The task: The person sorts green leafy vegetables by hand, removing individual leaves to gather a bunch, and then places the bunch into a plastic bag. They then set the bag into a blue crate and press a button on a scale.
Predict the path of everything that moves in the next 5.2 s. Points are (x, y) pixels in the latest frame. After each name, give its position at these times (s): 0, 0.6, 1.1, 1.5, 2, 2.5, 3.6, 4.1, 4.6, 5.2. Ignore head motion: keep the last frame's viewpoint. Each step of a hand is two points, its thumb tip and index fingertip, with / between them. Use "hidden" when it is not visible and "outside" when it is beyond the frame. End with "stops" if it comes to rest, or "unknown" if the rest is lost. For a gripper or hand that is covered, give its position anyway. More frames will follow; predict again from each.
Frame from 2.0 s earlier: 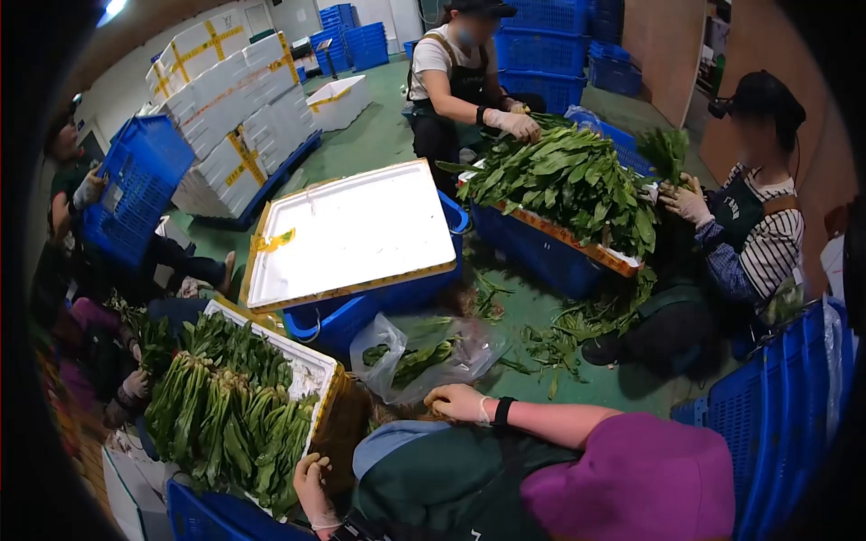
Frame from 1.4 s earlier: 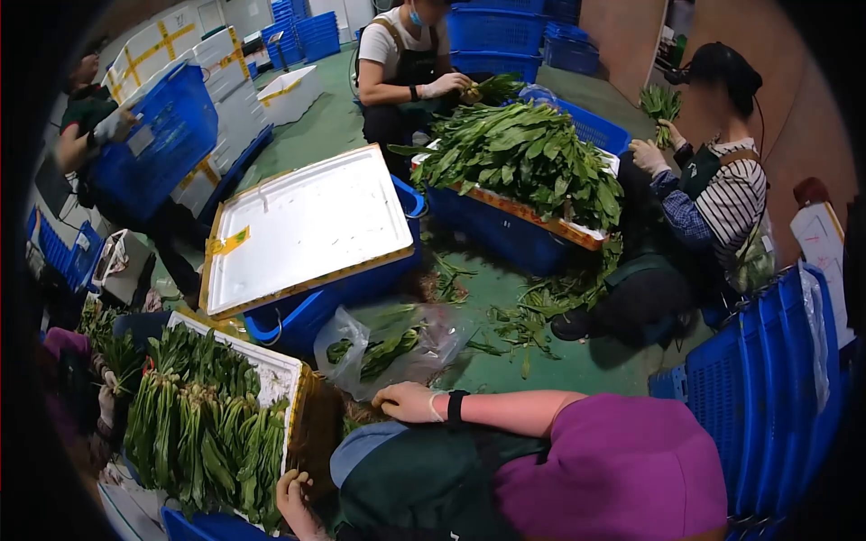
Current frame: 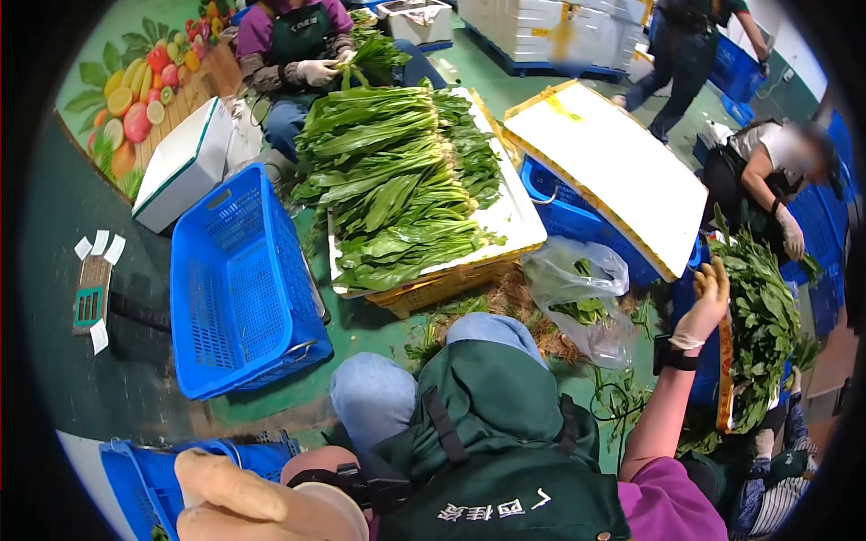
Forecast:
small white paper label: (83, 248) (83, 248) (83, 248) (83, 248) (83, 248) (85, 250) (75, 330) hidden hidden hidden
right hand: (712, 273)/(716, 258) (351, 162)/(344, 108) (454, 256)/(443, 247) (397, 286)/(392, 290) (391, 278)/(392, 291) (392, 284)/(398, 300) (395, 283)/(397, 292) unknown

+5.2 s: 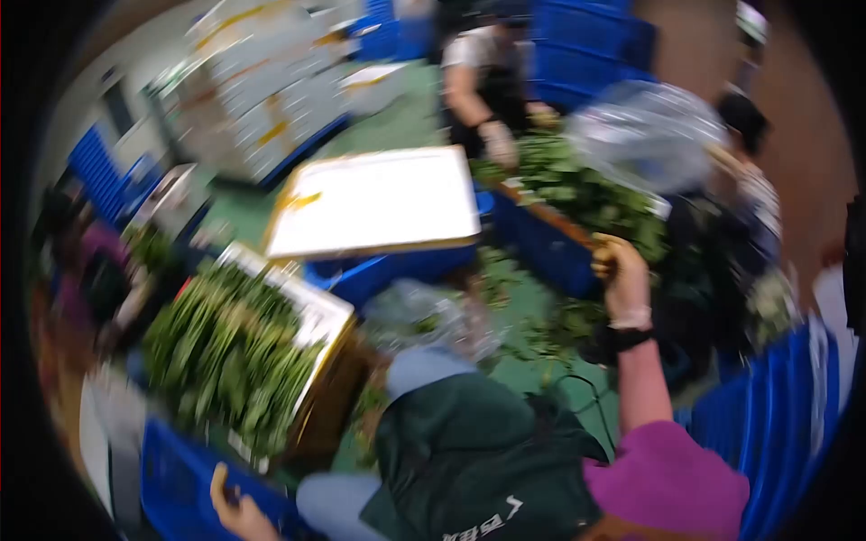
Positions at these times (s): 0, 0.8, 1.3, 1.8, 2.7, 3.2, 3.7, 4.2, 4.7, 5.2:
bunch of green leafy vegetables: hidden (219, 346) (234, 396) (279, 364) (277, 344) (283, 359) (271, 359) (264, 369) (232, 425) (261, 377)
left hand: (242, 490)/(222, 467) (302, 399)/(301, 388) (271, 396)/(273, 389) (317, 383)/(316, 374) (315, 387)/(304, 376) (305, 389)/(299, 378) (303, 388)/(290, 378) (290, 394)/(282, 384) (246, 422)/(246, 408) (300, 395)/(287, 379)
right hand: (611, 242)/(597, 236) (246, 329)/(229, 315) (290, 388)/(292, 392) (311, 374)/(311, 373) (305, 373)/(304, 366) (302, 373)/(302, 367) (301, 380)/(303, 367) (296, 386)/(296, 379) (331, 404)/(324, 403) (290, 386)/(290, 376)

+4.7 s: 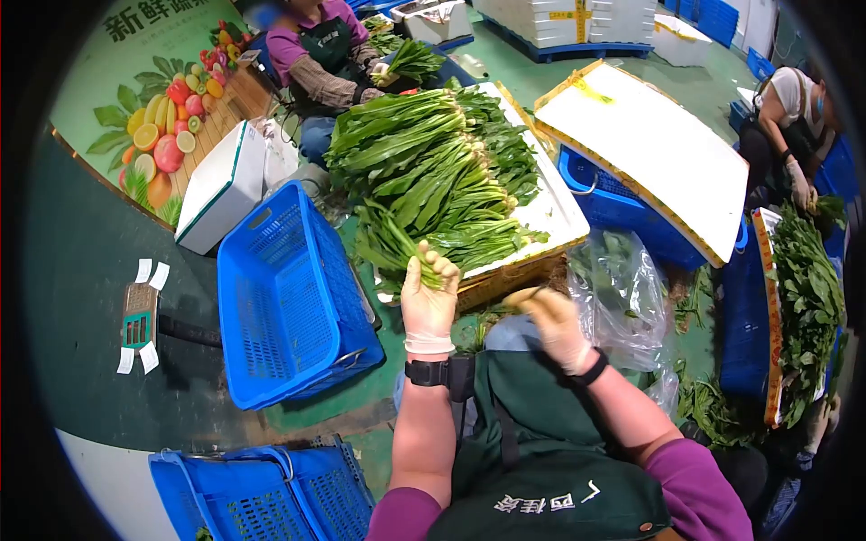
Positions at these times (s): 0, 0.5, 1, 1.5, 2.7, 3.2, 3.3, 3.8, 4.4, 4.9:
bunch of green leafy vegetables: (396, 250) (470, 228) (488, 224) (484, 232) (492, 235) (493, 232) (479, 231) (501, 245) (491, 237) (455, 234)
left hand: (415, 259)/(427, 245) (499, 277)/(494, 250) (496, 275)/(498, 255) (485, 272)/(492, 257) (489, 280)/(489, 266) (497, 287)/(483, 269) (494, 287)/(491, 276) (497, 292)/(510, 283) (493, 289)/(476, 269) (472, 278)/(464, 274)
right hand: (521, 310)/(514, 303) (495, 260)/(500, 249) (504, 256)/(502, 254) (502, 255)/(499, 253) (507, 249)/(505, 248) (528, 228)/(524, 218) (542, 216)/(536, 201) (523, 190)/(517, 195) (509, 250)/(511, 248) (598, 334)/(596, 306)

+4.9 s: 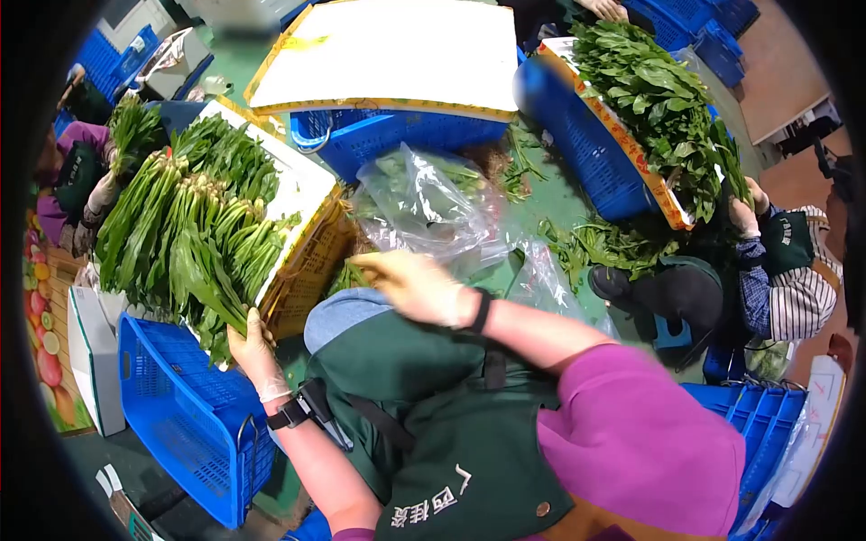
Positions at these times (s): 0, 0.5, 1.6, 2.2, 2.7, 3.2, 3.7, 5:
bunch of green leafy vegetables: (214, 281) (214, 272) hidden (206, 334) (180, 370) (181, 323) (199, 357) (189, 363)
empty clear plastic bag: (548, 284) (579, 277) hidden hidden hidden hidden hidden hidden
left hand: (252, 308)/(248, 307) (257, 307)/(254, 310) (288, 255)/(286, 233) (225, 321)/(229, 307) (216, 343)/(210, 334) (212, 293)/(206, 289) (221, 324)/(219, 325) (229, 354)/(218, 347)
right hand: (383, 282)/(361, 257) (576, 278)/(576, 263) unknown

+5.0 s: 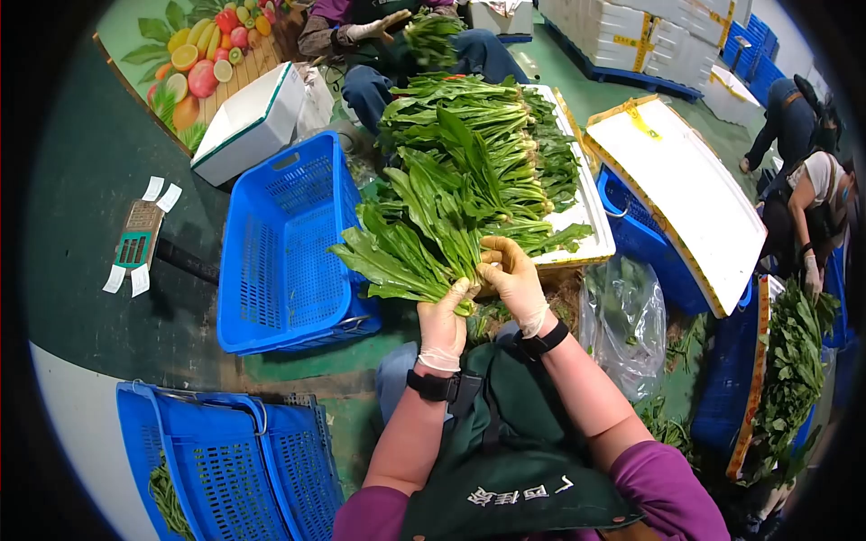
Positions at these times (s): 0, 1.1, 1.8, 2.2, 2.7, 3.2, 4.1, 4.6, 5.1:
bunch of green leafy vegetables: (417, 246) (413, 256) (417, 262) (387, 256) (375, 262) (376, 260) (385, 255) (389, 251) (402, 254)
left hand: (464, 281)/(455, 265) (457, 284)/(453, 268) (454, 285)/(452, 270) (427, 282)/(423, 262) (426, 281)/(418, 265) (428, 281)/(419, 269) (435, 280)/(429, 270) (435, 278)/(431, 268) (441, 281)/(437, 268)
right hand: (480, 265)/(482, 244) (465, 272)/(472, 245) (467, 269)/(471, 249) (443, 266)/(442, 256) (446, 276)/(440, 258) (444, 279)/(436, 260) (451, 275)/(447, 268) (463, 270)/(455, 263) (540, 290)/(540, 275)

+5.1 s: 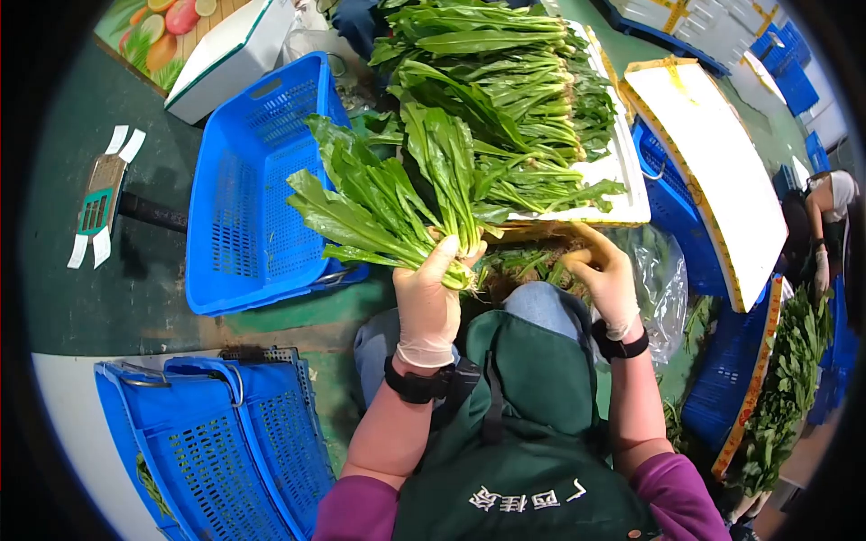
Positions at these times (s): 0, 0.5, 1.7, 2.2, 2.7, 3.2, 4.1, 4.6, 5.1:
bunch of green leafy vegetables: (399, 200) (405, 200) (424, 193) (424, 197) (424, 203) (436, 205) (435, 191) (394, 202) (437, 199)
left hand: (452, 241)/(446, 221) (453, 244)/(447, 220) (469, 247)/(482, 242) (466, 242)/(480, 232) (461, 247)/(468, 230) (476, 253)/(484, 233) (489, 256)/(479, 239) (447, 243)/(442, 226) (477, 248)/(480, 230)
right hand: (570, 257)/(571, 237) (509, 221)/(496, 209) (507, 250)/(480, 253) (500, 247)/(486, 276) (483, 278)/(482, 249) (493, 279)/(502, 266) (498, 229)/(494, 222) (547, 160)/(546, 145) (504, 246)/(491, 243)

